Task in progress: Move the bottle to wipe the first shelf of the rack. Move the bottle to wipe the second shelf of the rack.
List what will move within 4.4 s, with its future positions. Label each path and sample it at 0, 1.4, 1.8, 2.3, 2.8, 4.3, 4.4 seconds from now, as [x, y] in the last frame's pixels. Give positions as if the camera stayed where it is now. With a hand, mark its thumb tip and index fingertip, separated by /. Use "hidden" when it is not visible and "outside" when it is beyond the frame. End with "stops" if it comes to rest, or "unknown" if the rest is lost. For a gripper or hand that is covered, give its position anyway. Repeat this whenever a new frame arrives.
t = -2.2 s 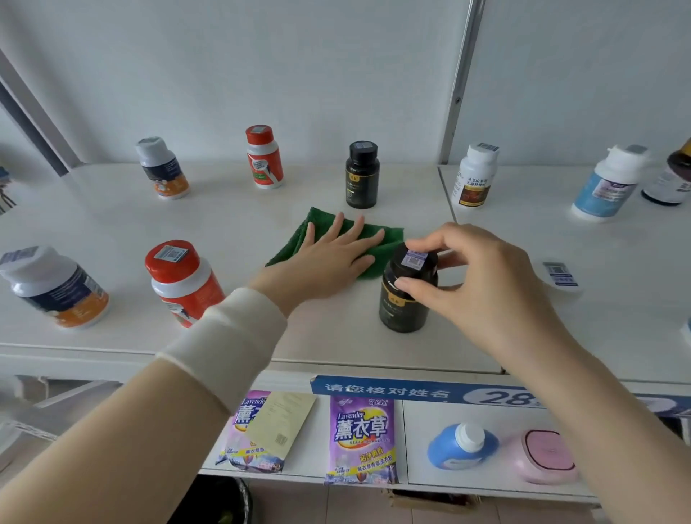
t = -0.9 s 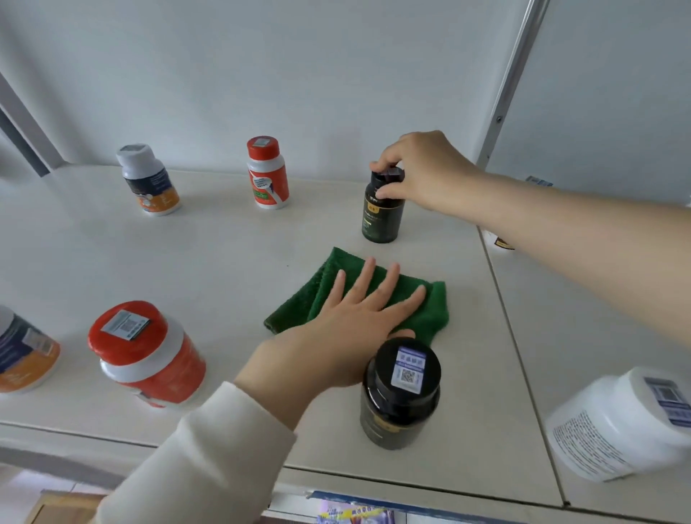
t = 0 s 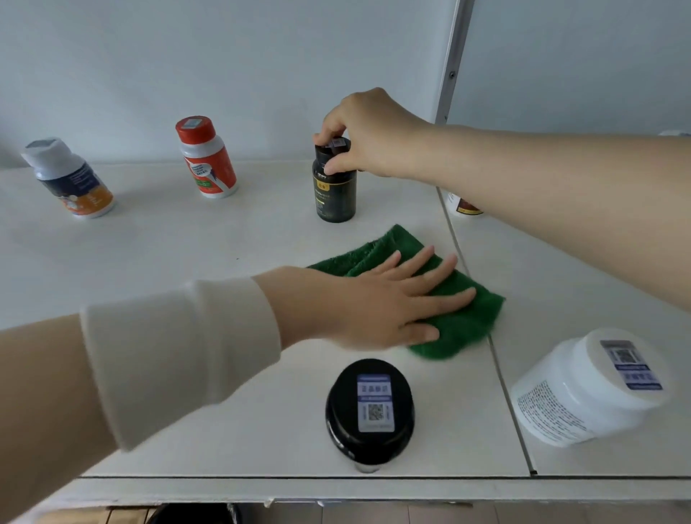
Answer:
green cleaning cloth: [416, 290] [326, 264] [279, 307] [241, 424] outside hidden hidden
black bottle with gold label: [370, 416] [370, 416] [381, 411] [392, 398] [398, 399] stops
white bottle with brown label: [585, 389] [585, 389] [585, 389] [585, 389] [585, 389] [667, 418] [676, 418]
left hand: [435, 324]/[473, 283] [349, 306]/[361, 258] [333, 327]/[352, 275] [307, 422]/[313, 361] outside unknown
right hand: [322, 163]/[312, 134] [341, 447]/[302, 338] [362, 420]/[344, 349] [374, 395]/[372, 326] [532, 379]/[528, 276] [672, 449]/[624, 394] [681, 421]/[628, 367]

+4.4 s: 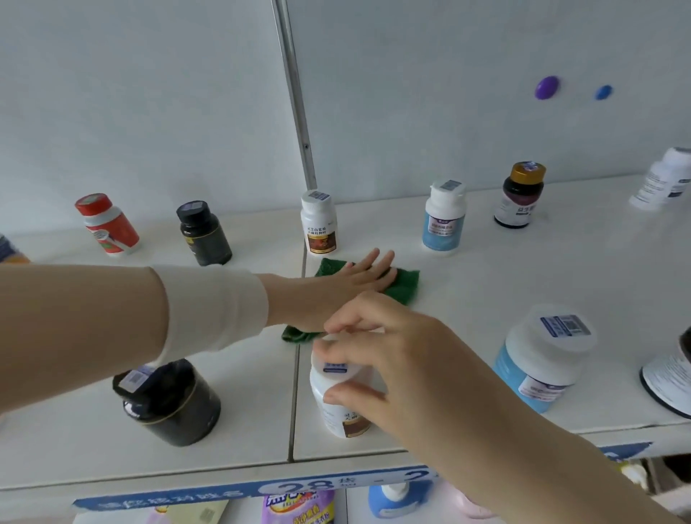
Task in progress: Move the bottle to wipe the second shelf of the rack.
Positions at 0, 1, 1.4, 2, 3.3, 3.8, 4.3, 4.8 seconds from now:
green cleaning cloth: hidden hidden hidden [310, 364] [347, 414] [364, 409] [392, 472] outside
white bottle with brown label: [342, 389] [338, 394] [344, 391] [407, 374] [358, 305] stops
right hand: [319, 387]/[314, 355] [323, 383]/[320, 346] [326, 387]/[325, 340] [383, 349]/[391, 312] [333, 284]/[344, 257] [374, 386]/[402, 326] [406, 510]/[395, 443] outside/[496, 476]

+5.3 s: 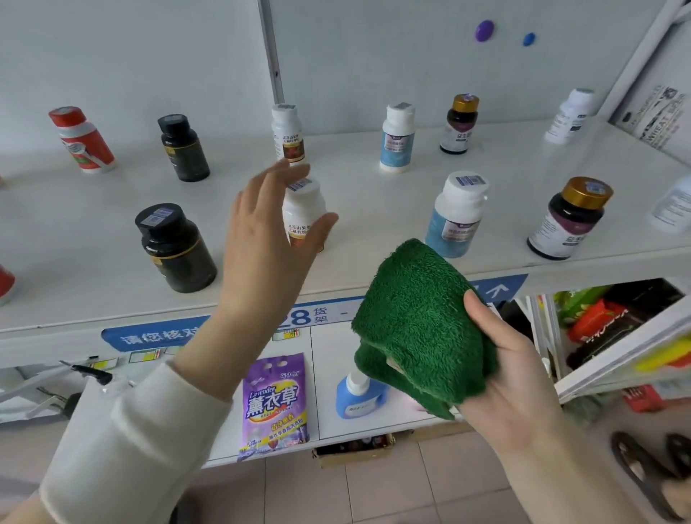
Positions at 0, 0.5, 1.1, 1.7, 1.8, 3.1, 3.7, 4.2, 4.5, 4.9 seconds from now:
green cleaning cloth: [421, 324] [511, 344] [679, 301] [556, 86] [537, 82] [381, 168] [366, 186] [354, 200] [351, 194] [414, 193]
white bottle with light blue label: [397, 137] [397, 137] [397, 137] [397, 137] [397, 137] [359, 109] [339, 120] [344, 115] [351, 111] [357, 113]
left hand: [334, 214]/[309, 170] [459, 325]/[470, 335] [527, 202]/[507, 175] [488, 107]/[459, 76] [440, 104]/[430, 71] [367, 93]/[363, 73] [347, 101]/[340, 81] [353, 98]/[347, 77] [358, 92]/[353, 67] [365, 99]/[362, 77]
right hand: [462, 294]/[419, 273] [562, 307]/[503, 294] outside/[689, 250] [594, 36]/[550, 37] [555, 41]/[522, 43] [373, 175]/[350, 162] [361, 198]/[331, 184] [360, 210]/[328, 212] [355, 199]/[317, 201] [423, 209]/[385, 207]

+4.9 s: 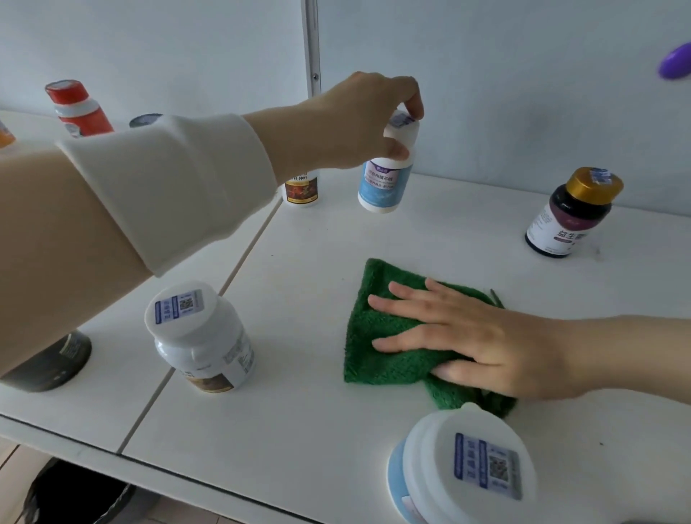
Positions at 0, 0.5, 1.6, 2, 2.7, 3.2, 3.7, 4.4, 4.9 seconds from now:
green cleaning cloth: [421, 333] [377, 239] [297, 270] [453, 347] [427, 295] [348, 315] [311, 294] [302, 262] [279, 354]
white bottle with brown label: [201, 338] [201, 338] [201, 338] [201, 338] [201, 338] [201, 338] [201, 338] [127, 324] [124, 316]
white bottle with light blue label: [388, 164] [384, 145] [384, 142] [403, 164] [412, 187] stops
left hand: [407, 145]/[417, 107] [402, 120]/[411, 79] [406, 109]/[415, 62] [423, 139]/[436, 98] [430, 168]/[438, 131] [392, 107]/[397, 76] [201, 306]/[220, 222] [124, 329]/[117, 247] [137, 297]/[100, 227]
right hand: [425, 367]/[365, 339] [373, 236]/[343, 213] [291, 264]/[254, 247] [441, 332]/[409, 350] [417, 275]/[384, 252] [342, 306]/[302, 267] [289, 293]/[249, 262] [307, 252]/[261, 228] [275, 349]/[209, 345]

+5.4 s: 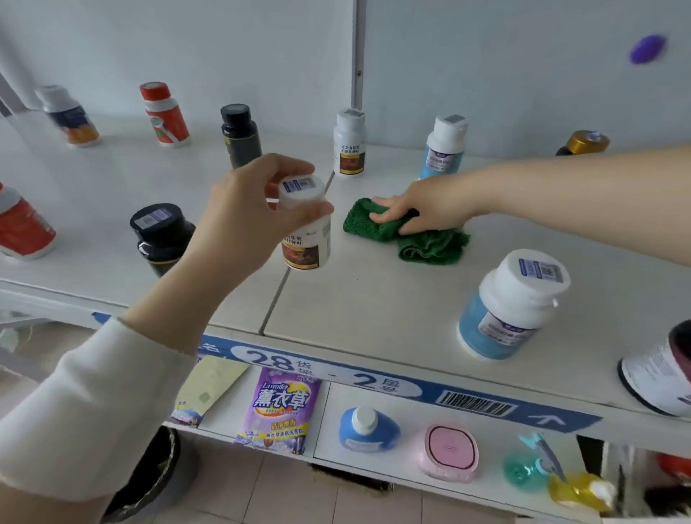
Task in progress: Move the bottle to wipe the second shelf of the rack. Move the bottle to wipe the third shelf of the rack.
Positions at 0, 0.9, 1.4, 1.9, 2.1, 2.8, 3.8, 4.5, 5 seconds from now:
green cleaning cloth: [406, 230] [360, 267] [375, 254] [337, 365] [362, 415] outside outside outside outside
white bottle with brown label: [304, 223] [287, 216] [289, 204] [322, 228] [346, 243] stops
left hand: [328, 201]/[316, 164] [299, 186]/[295, 147] [306, 171]/[299, 130] [342, 202]/[339, 164] [369, 220]/[366, 181] outside/[543, 523] outside/[559, 480] outside/[615, 509] outside
right hand: [398, 227]/[365, 219] [359, 271]/[333, 239] [372, 253]/[356, 215] [353, 372]/[307, 348] [397, 392]/[353, 359] outside/[525, 473] outside outside outside

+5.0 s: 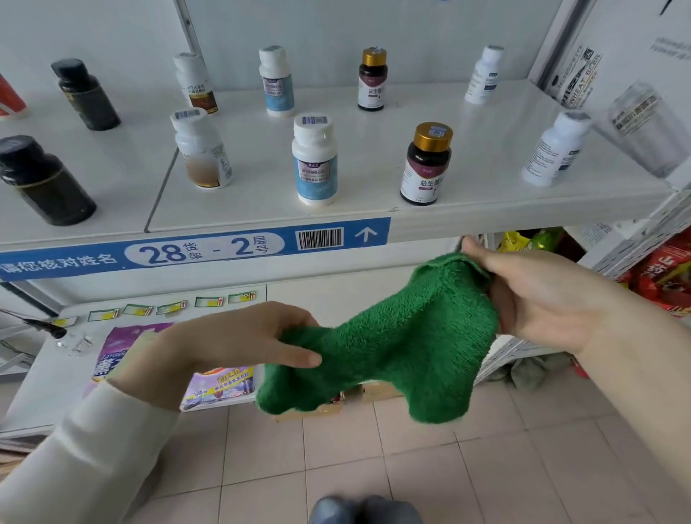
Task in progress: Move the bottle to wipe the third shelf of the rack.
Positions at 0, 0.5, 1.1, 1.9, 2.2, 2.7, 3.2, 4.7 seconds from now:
green cleaning cloth: [394, 340] [363, 344] [363, 342] [440, 298] [479, 251] [410, 74] [342, 105] [280, 172]
white bottle with light blue label: [314, 159] [314, 159] [314, 159] [314, 159] [314, 159] [314, 159] [317, 156] [232, 74]
left hand: [325, 368]/[327, 351] [316, 347]/[323, 347] [283, 317]/[289, 310] [396, 215]/[406, 209] [423, 203]/[429, 211] outside [345, 152]/[340, 111] [241, 6]/[212, 12]
right hand: [456, 239]/[437, 268] [471, 281]/[458, 273] [448, 333]/[454, 318] [437, 263]/[426, 251] [507, 187]/[474, 188] outside/[403, 21] [334, 84]/[327, 113] [295, 211]/[245, 206]

